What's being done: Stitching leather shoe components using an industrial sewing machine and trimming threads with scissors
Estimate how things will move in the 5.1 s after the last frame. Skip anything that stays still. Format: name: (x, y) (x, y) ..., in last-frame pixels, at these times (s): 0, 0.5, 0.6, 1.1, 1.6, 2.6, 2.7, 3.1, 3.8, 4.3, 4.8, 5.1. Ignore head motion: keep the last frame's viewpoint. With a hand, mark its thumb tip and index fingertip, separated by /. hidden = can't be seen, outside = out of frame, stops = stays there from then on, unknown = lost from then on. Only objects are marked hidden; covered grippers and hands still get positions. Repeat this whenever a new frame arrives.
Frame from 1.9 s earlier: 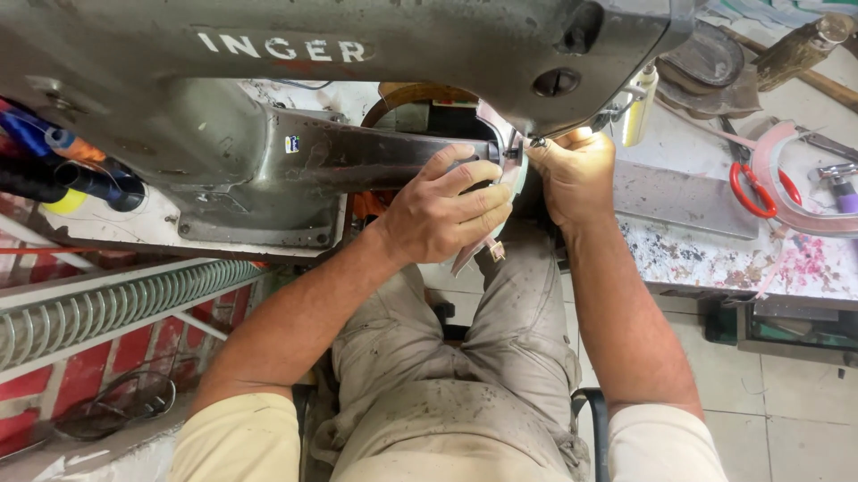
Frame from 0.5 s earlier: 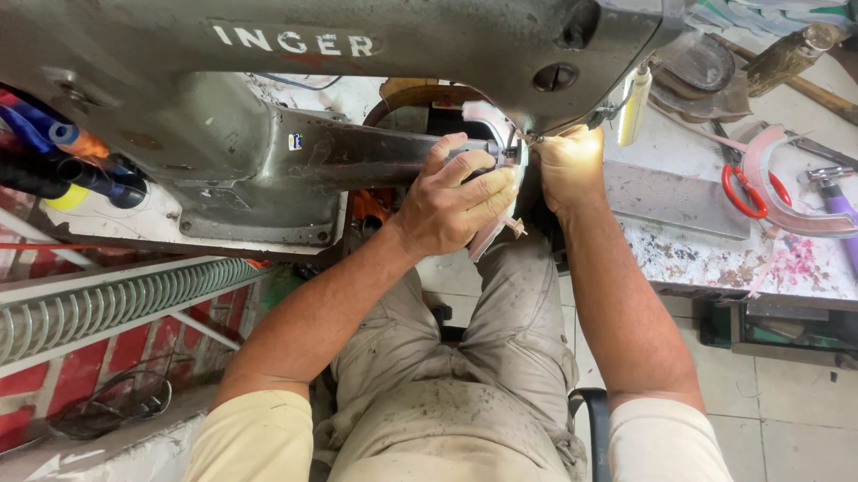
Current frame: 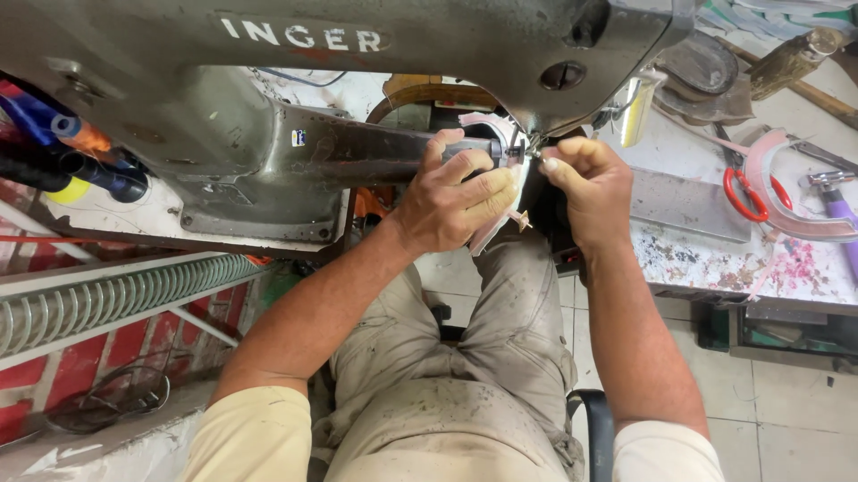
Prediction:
left hand: (514, 200)/(515, 189) (511, 195)/(513, 183) (511, 197)/(515, 189) (507, 190)/(514, 185) (494, 185)/(511, 184) (500, 179)/(512, 177) (501, 179)/(512, 176) (496, 179)/(508, 173) stops
right hand: (549, 161)/(563, 147) (566, 195)/(578, 181) (567, 196)/(579, 182) (567, 201)/(578, 187) (564, 204)/(577, 188) (565, 205)/(577, 188) (562, 204)/(572, 189) (526, 186)/(540, 177) (529, 167)/(542, 165) (529, 161)/(541, 160) stops

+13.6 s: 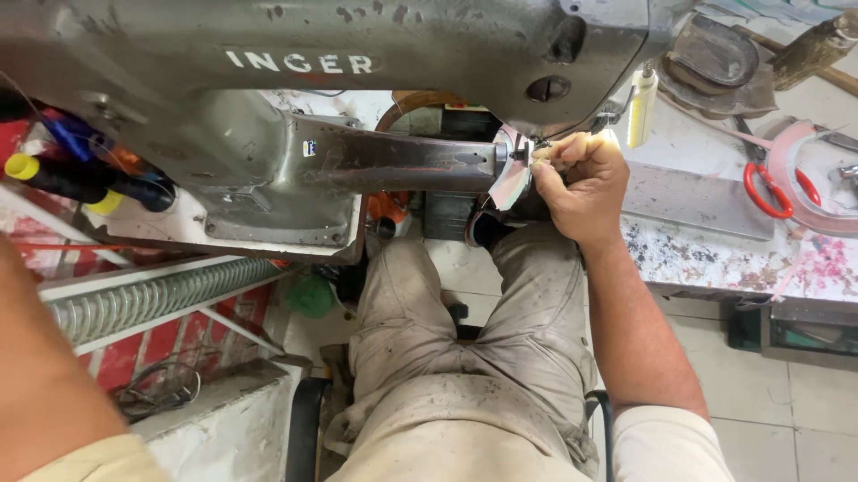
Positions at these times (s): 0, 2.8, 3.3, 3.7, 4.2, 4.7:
curved pink and white leather shoe piece: (511, 170) (515, 172) (521, 158) stops
right hand: (536, 161)/(566, 159) (541, 167)/(549, 167) (546, 162)/(553, 153) (548, 156)/(553, 150) stops

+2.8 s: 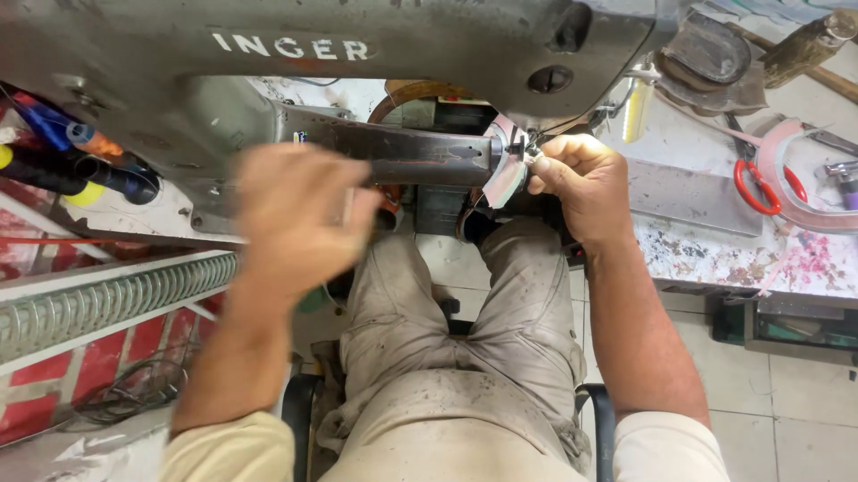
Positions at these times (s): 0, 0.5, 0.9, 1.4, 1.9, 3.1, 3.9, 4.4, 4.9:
curved pink and white leather shoe piece: (507, 165) (512, 150) (513, 146) (511, 146) (510, 144) (508, 132) (501, 125) stops
left hand: (335, 179)/(335, 210) (506, 185)/(513, 180) (505, 177)/(514, 173) (500, 174)/(511, 174) (502, 174)/(511, 176) (510, 176)/(510, 178) (516, 176)/(515, 168) (513, 182)/(517, 161) (509, 181)/(516, 159)
right hand: (532, 160)/(540, 159) (537, 154)/(544, 146) (540, 149)/(545, 143) (539, 145)/(543, 140) (541, 143)/(542, 139) (543, 130)/(545, 128) (539, 128)/(536, 121) (522, 118)/(526, 116) (541, 141)/(544, 138)

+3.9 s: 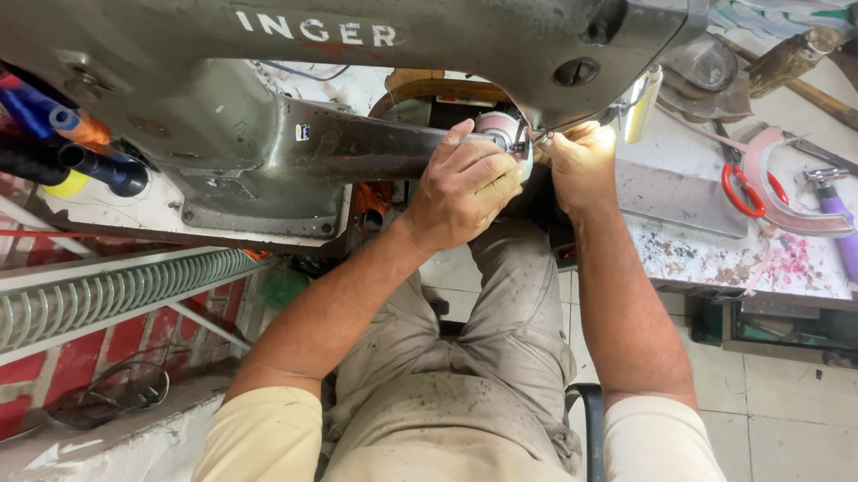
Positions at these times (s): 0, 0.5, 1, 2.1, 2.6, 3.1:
left hand: (522, 181)/(521, 173) (519, 187)/(523, 166) (515, 186)/(522, 164) (410, 177)/(400, 161) unknown
right hand: (539, 136)/(536, 128) (523, 125)/(528, 124) (542, 149)/(545, 145) (535, 154)/(539, 154) (539, 148)/(541, 147) (522, 146)/(514, 116)

